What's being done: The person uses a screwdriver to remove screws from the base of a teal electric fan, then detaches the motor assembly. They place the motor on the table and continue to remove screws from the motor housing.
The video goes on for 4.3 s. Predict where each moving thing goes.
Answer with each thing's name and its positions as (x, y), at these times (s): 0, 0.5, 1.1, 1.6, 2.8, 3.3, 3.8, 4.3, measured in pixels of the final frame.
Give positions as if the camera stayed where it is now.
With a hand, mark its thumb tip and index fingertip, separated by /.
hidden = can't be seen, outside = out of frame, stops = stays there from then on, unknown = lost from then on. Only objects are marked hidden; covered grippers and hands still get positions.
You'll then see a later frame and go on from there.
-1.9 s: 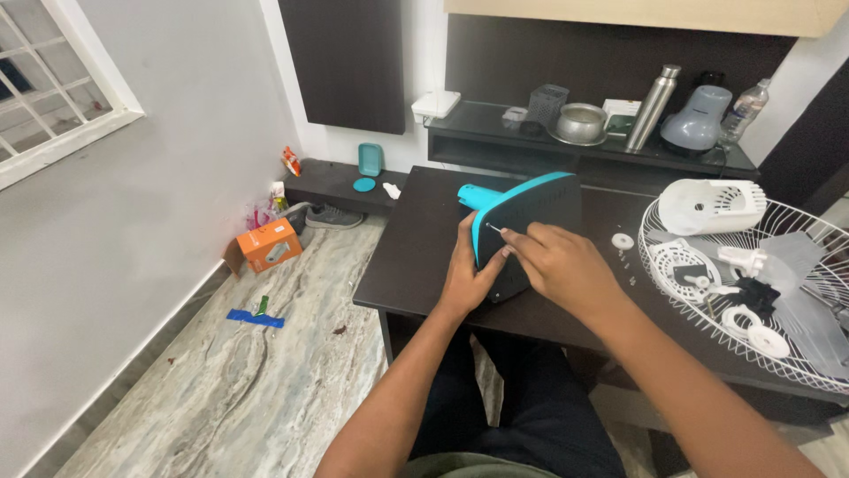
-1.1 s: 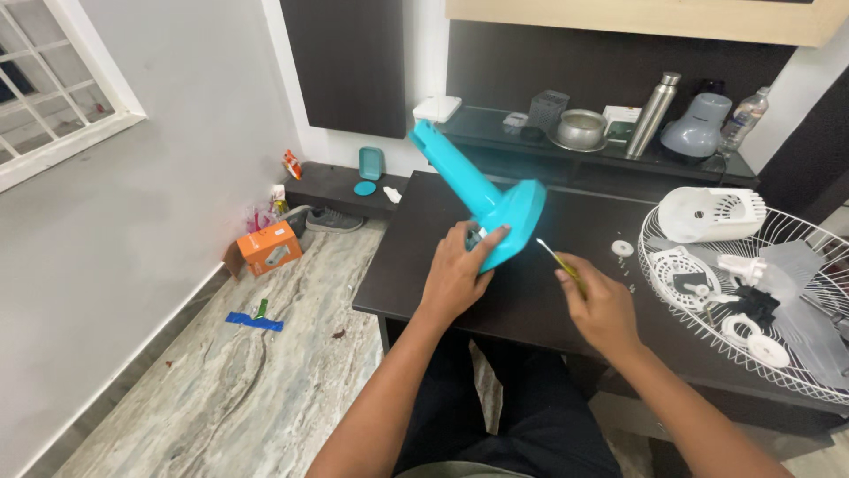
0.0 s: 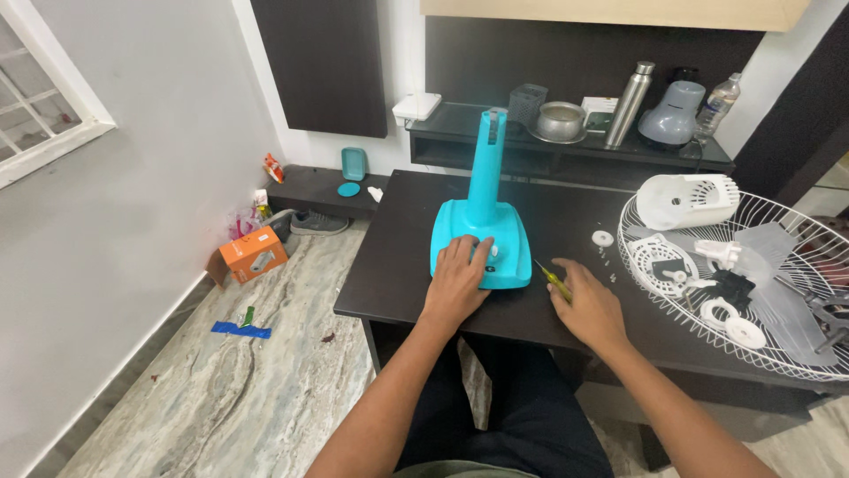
black plastic motor bracket: (731, 288) (731, 288) (731, 288) (731, 288) (731, 288) (747, 276) (560, 266) (507, 257)
left hand: (483, 286)/(490, 241) (503, 297)/(497, 243) (512, 293)/(495, 249) (506, 288)/(496, 256) (498, 283)/(494, 258) (498, 281)/(492, 256) (554, 280)/(545, 238) (516, 274)/(510, 243)
right hand: (552, 289)/(560, 263) (548, 291)/(555, 264) (652, 253)/(650, 240) (668, 291)/(668, 268) (768, 262)/(757, 258) (733, 293)/(764, 279) (571, 280)/(577, 261) (631, 259)/(605, 224)

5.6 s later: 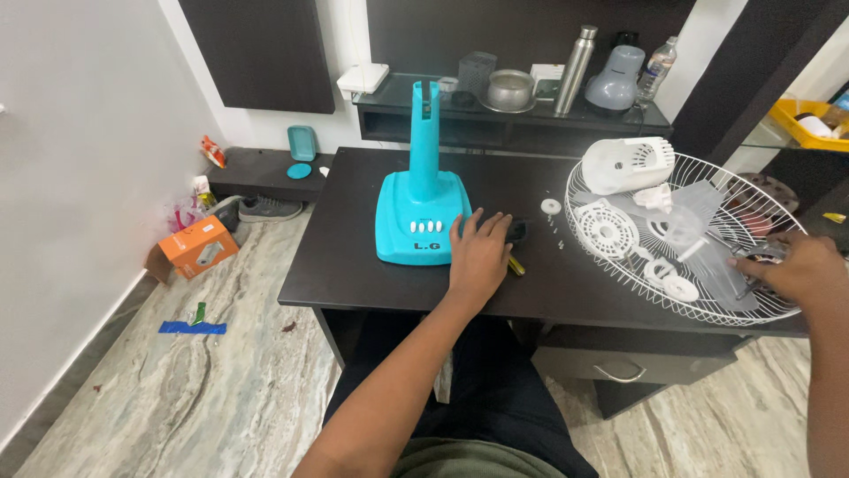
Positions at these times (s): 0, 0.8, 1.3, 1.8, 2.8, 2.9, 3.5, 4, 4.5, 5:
yellow-handled screwdriver: (513, 263) (513, 263) (513, 263) (513, 263) (513, 263) (513, 263) (513, 263) (513, 263) (513, 263) (489, 252)
black plastic motor bracket: (512, 231) (510, 230) hidden hidden (514, 232) (514, 231) (532, 241) (538, 239) (521, 237) (510, 257)
metal fan motor with wires: (765, 260) (677, 196) (488, 245) (446, 221) (436, 240) (436, 240) (423, 244) stops
left hand: (508, 246)/(507, 216) (522, 251)/(516, 206) (513, 282)/(495, 199) (435, 195)/(455, 196) (406, 214)/(460, 215) (410, 214)/(463, 217) (401, 216)/(459, 223) stops
right hand: (728, 266)/(779, 243) (691, 179)/(695, 176) (514, 210)/(489, 221) (481, 246)/(483, 221) (525, 238)/(525, 217) (525, 240)/(525, 218) (524, 245)/(526, 234) (533, 234)/(546, 230) (514, 244)/(525, 223) (488, 274)/(494, 262)

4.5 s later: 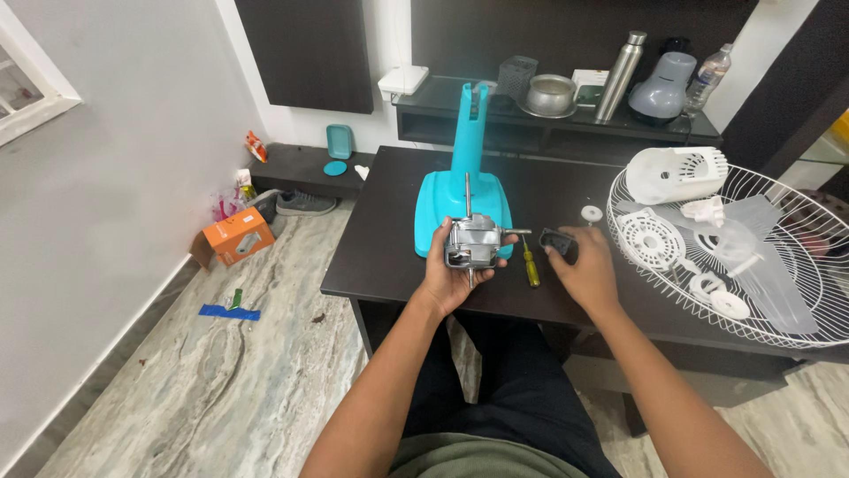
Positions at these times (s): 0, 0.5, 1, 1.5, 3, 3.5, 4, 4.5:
yellow-handled screwdriver: (529, 264) (528, 253) (528, 243) stops
black plastic motor bracket: (558, 243) (547, 262) hidden hidden hidden (554, 242) (568, 250) (573, 243)
metal fan motor with wires: (474, 243) (474, 243) (473, 241) (502, 234) (493, 222) (468, 218) stops
left hand: (446, 216)/(499, 224) (445, 215)/(498, 225) (441, 217)/(497, 225) (454, 225)/(505, 223) (482, 232)/(478, 213) (444, 221)/(461, 215) (434, 218)/(456, 213) (436, 217)/(458, 211)
right hand: (550, 250)/(563, 229) (523, 276)/(529, 265) (517, 273)/(536, 232) (489, 269)/(507, 205) (497, 222)/(495, 227) (526, 266)/(534, 208) (546, 260)/(563, 220) (554, 249)/(566, 229)

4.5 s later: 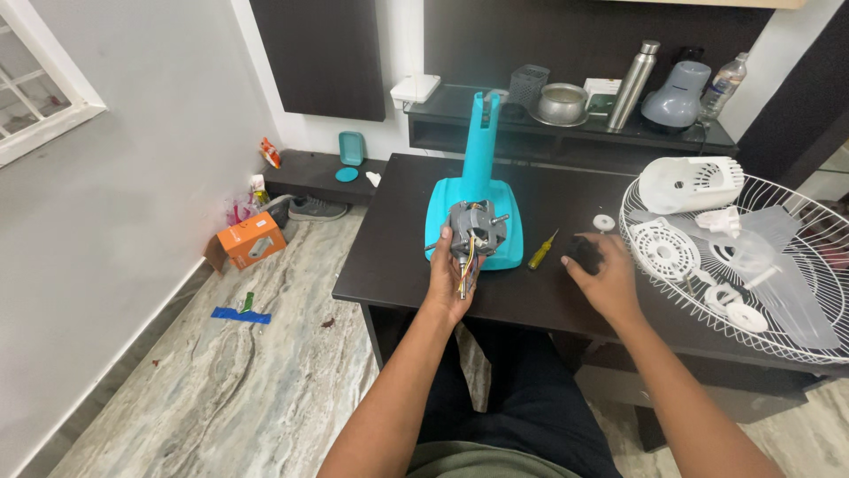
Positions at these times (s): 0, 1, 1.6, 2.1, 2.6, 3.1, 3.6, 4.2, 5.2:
black plastic motor bracket: (584, 254) (581, 246) (546, 201) (538, 218) (537, 213) (540, 216) (525, 216) (503, 225) (492, 234)
right hand: (565, 259)/(576, 239) (564, 254)/(590, 210) (550, 213)/(561, 183) (557, 205)/(545, 218) (543, 225)/(537, 193) (538, 218)/(526, 192) (528, 237)/(534, 201) (506, 250)/(507, 211) (514, 252)/(512, 228)

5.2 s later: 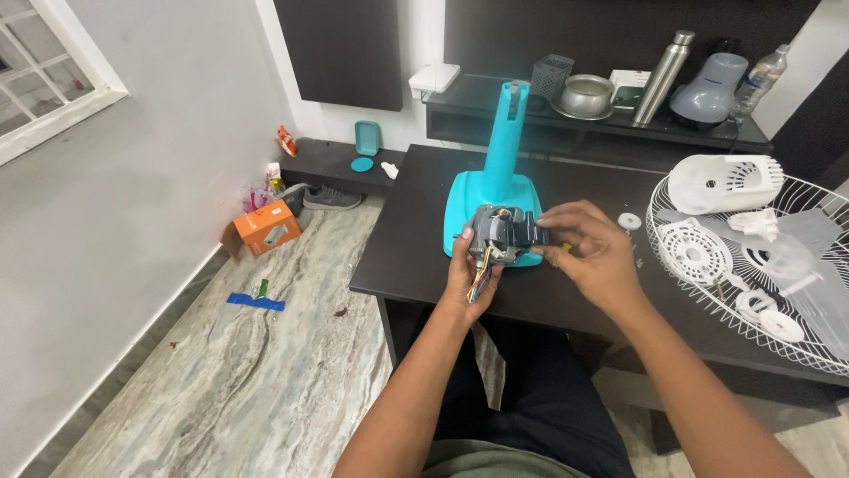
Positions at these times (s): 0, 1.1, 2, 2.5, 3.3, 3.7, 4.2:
black plastic motor bracket: (517, 231) (509, 231) (505, 226) (501, 228) (502, 226) (479, 206) (472, 197)
metal fan motor with wires: (494, 235) (489, 235) (487, 233) (487, 233) (486, 232) (462, 215) (458, 206)
left hand: (467, 225)/(493, 226) (461, 224)/(492, 228) (459, 223)/(488, 227) (458, 224)/(490, 229) (454, 221)/(490, 220) (431, 206)/(464, 205) (425, 195)/(461, 193)
right hand: (539, 250)/(538, 225) (529, 248)/(516, 217) (527, 248)/(526, 219) (526, 243)/(519, 220) (556, 247)/(544, 198) (529, 273)/(525, 245) (502, 261)/(500, 239)

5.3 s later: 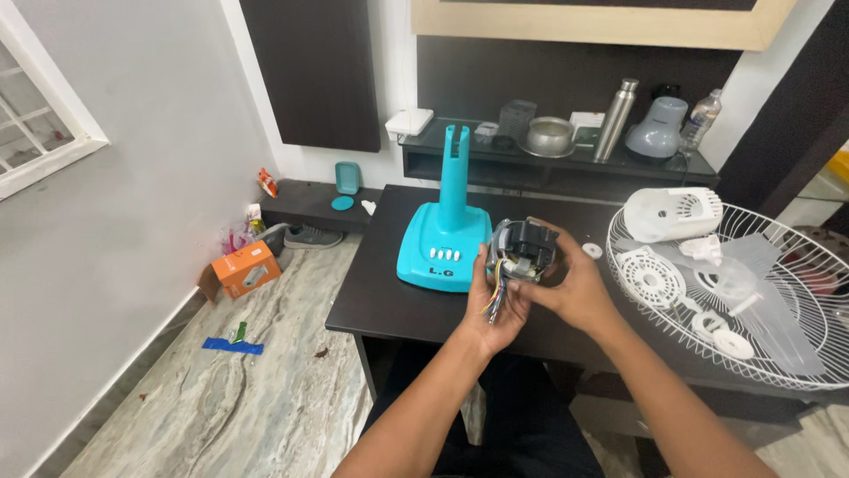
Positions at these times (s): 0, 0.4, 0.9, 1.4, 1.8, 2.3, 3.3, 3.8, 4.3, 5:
black plastic motor bracket: (529, 240) (549, 243) (538, 260) (535, 267) (531, 267) (536, 263) (516, 269) stops
metal fan motor with wires: (521, 252) (540, 254) (538, 266) (535, 270) (533, 270) (534, 269) (517, 274) stops
left hand: (478, 244)/(527, 248) (499, 244)/(549, 272) (546, 296)/(540, 231) (533, 291)/(541, 257) (529, 290)/(537, 255) (539, 351)/(513, 233) (538, 303)/(502, 231) (545, 302)/(502, 232) stops
right hand: (515, 290)/(530, 223) (535, 287)/(550, 226) (537, 297)/(544, 232) (533, 300)/(538, 236) (529, 302)/(533, 242) (532, 305)/(535, 240) (540, 300)/(532, 234) (623, 277)/(614, 267) (608, 299)/(608, 285) (610, 298)/(608, 288)

